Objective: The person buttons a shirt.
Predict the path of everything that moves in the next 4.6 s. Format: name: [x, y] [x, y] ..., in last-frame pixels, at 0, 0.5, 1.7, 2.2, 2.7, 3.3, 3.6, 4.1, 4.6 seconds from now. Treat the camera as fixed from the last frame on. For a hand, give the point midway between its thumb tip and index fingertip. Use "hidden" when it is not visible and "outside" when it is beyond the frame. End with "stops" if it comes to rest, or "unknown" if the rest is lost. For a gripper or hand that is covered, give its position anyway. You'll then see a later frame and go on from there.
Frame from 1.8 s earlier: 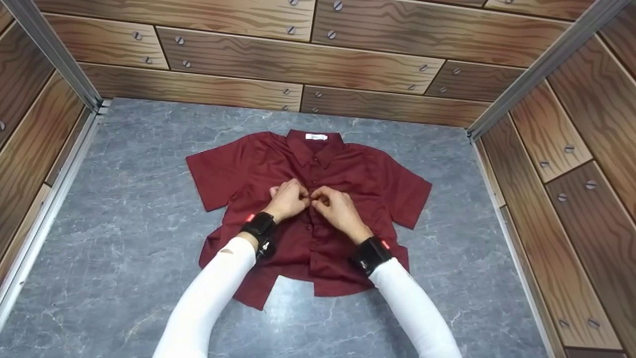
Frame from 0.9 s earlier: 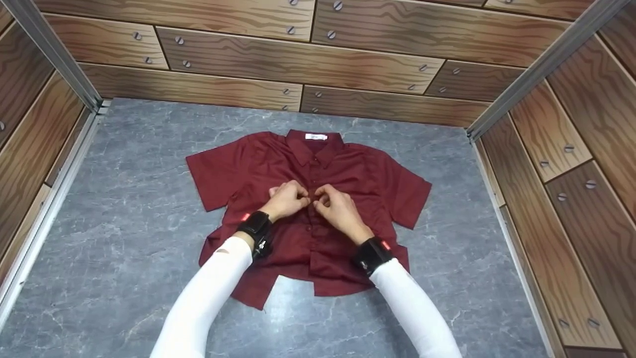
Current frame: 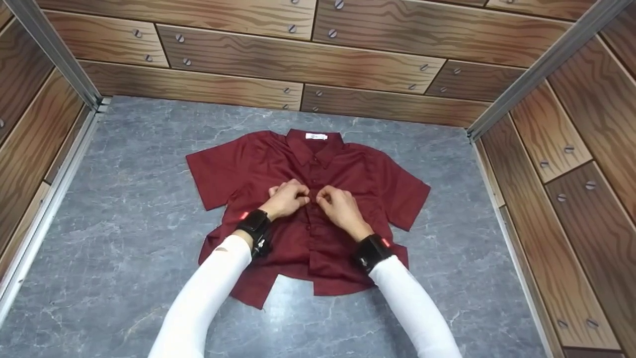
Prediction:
dark red short-sleeved shirt: [312, 205] [312, 205] [312, 205] [312, 203] [312, 205] [312, 206] [313, 204] [313, 193] [313, 190]
left hand: [318, 205] [318, 203] [318, 205] [317, 202] [317, 204] [300, 196] [294, 196] [294, 191] [299, 190]
right hand: [327, 203] [329, 202] [329, 202] [328, 204] [324, 210] [343, 207] [344, 210] unknown

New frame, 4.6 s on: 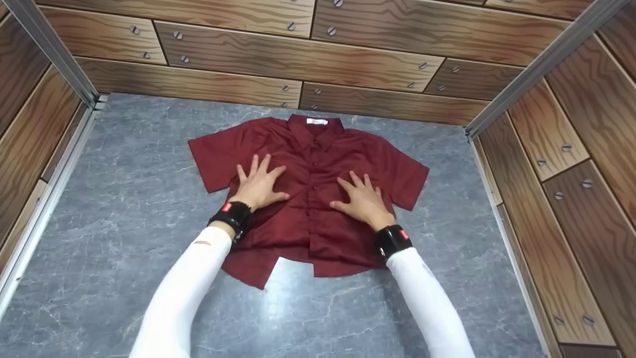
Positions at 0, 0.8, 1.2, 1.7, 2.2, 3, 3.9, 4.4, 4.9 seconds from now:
left hand: [298, 188] [300, 209] [314, 211] [318, 220] [318, 216] [324, 213] [320, 212] [321, 214] [321, 218]

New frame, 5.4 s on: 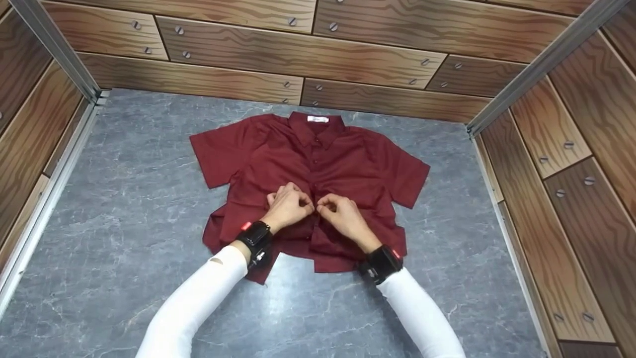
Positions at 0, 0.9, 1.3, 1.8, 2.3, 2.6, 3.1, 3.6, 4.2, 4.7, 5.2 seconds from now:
left hand: [321, 213] [321, 211] [320, 211] [320, 209] [320, 210] [318, 211] [318, 213] [309, 196] [290, 191] [281, 200] [271, 185]
right hand: [328, 211] [325, 210] [329, 207] [330, 208] [329, 208] [325, 213] [323, 217] [335, 188] [336, 178] [357, 198] [376, 190]

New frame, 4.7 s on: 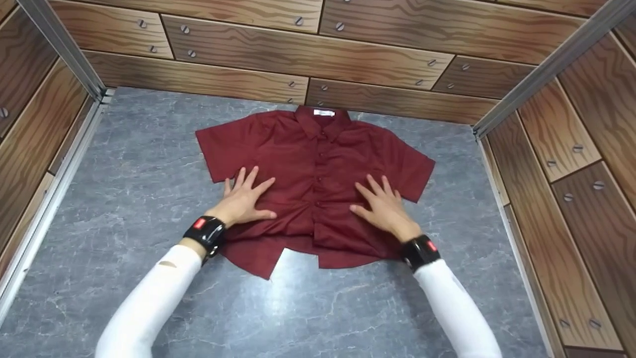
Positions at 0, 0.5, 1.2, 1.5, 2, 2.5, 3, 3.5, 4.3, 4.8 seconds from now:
left hand: [285, 201] [276, 186] [260, 173] [254, 192] [248, 213] [253, 208] [250, 186] [253, 157] [262, 172] [263, 190]
right hand: [361, 199] [381, 191] [404, 188] [409, 206] [405, 228] [404, 221] [421, 203] [424, 172] [401, 188] [403, 216]

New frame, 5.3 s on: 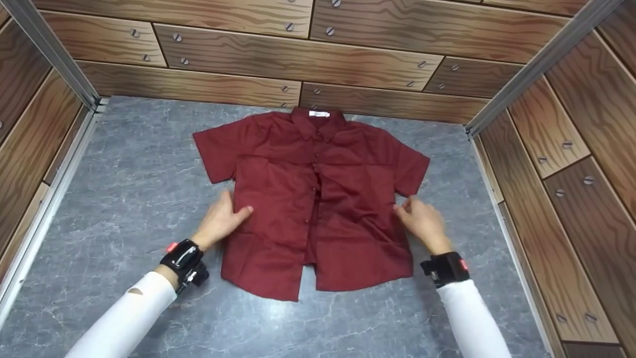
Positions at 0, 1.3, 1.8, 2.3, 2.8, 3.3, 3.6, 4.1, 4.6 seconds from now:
left hand: [261, 206] [322, 209] [323, 204] [324, 208] [324, 202] stops
right hand: [402, 216] [335, 212] [332, 209] [330, 211] [331, 201] stops

